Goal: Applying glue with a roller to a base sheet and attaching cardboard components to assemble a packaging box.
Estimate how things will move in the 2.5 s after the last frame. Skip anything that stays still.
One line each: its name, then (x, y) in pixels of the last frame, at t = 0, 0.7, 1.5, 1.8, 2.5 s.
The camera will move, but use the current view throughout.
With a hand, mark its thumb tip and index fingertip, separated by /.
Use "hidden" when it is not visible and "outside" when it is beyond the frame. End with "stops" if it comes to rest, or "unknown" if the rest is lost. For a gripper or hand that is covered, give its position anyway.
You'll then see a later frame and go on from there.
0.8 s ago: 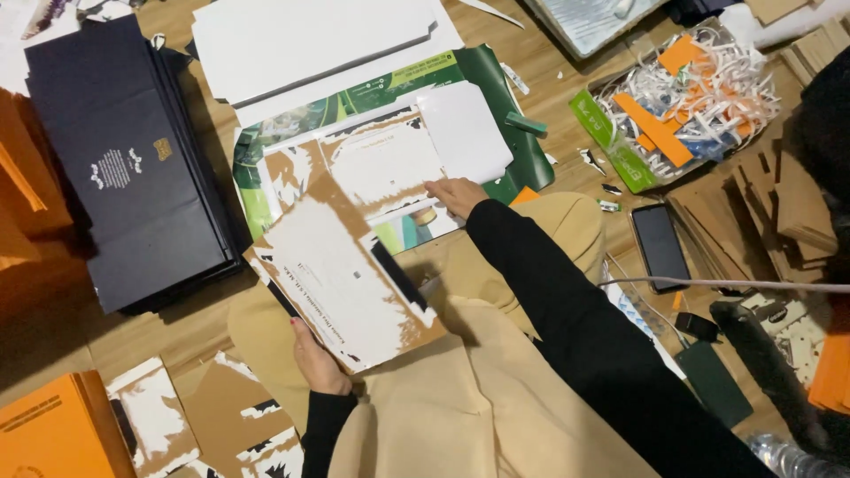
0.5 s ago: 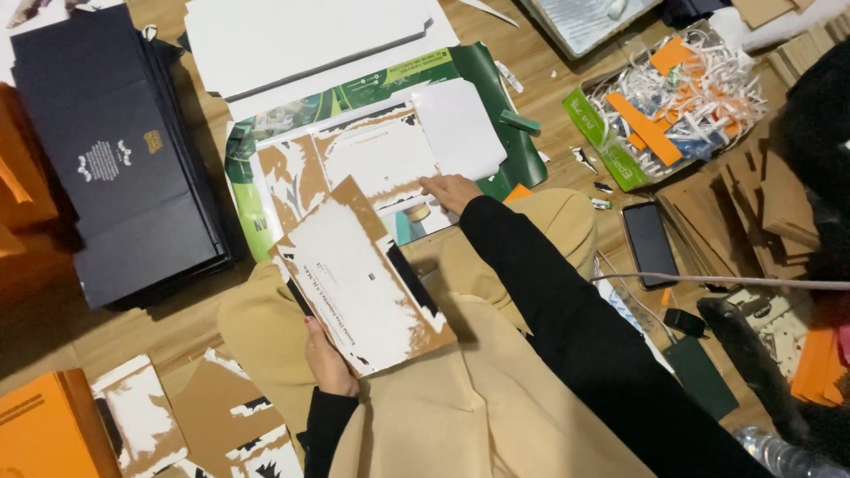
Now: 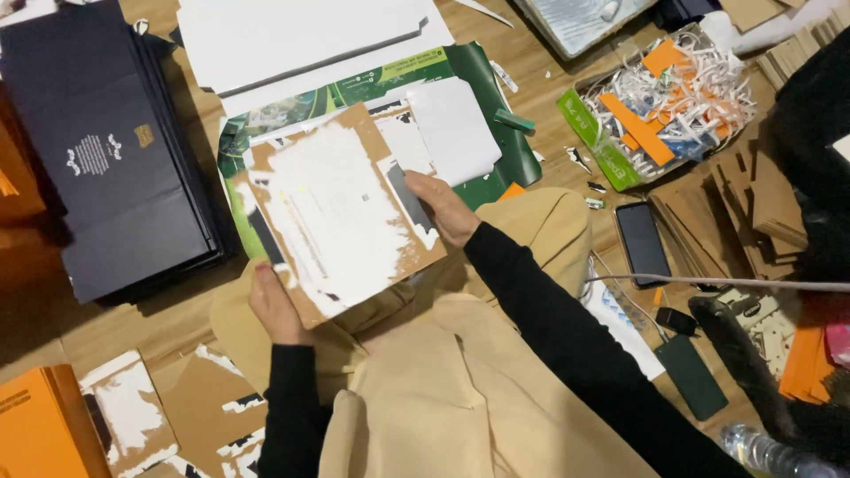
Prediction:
torn brown and white cardboard panel: (340, 216) (244, 267) (197, 320) (246, 177) (452, 145)
left hand: (258, 263)/(284, 271) (248, 211)/(225, 186) (82, 222)/(97, 191) (110, 236)/(125, 214) (210, 308)/(233, 322)
right hand: (396, 181)/(392, 192) (346, 307)/(298, 287) (338, 333)/(291, 320) (351, 219)/(336, 200) (516, 132)/(508, 138)

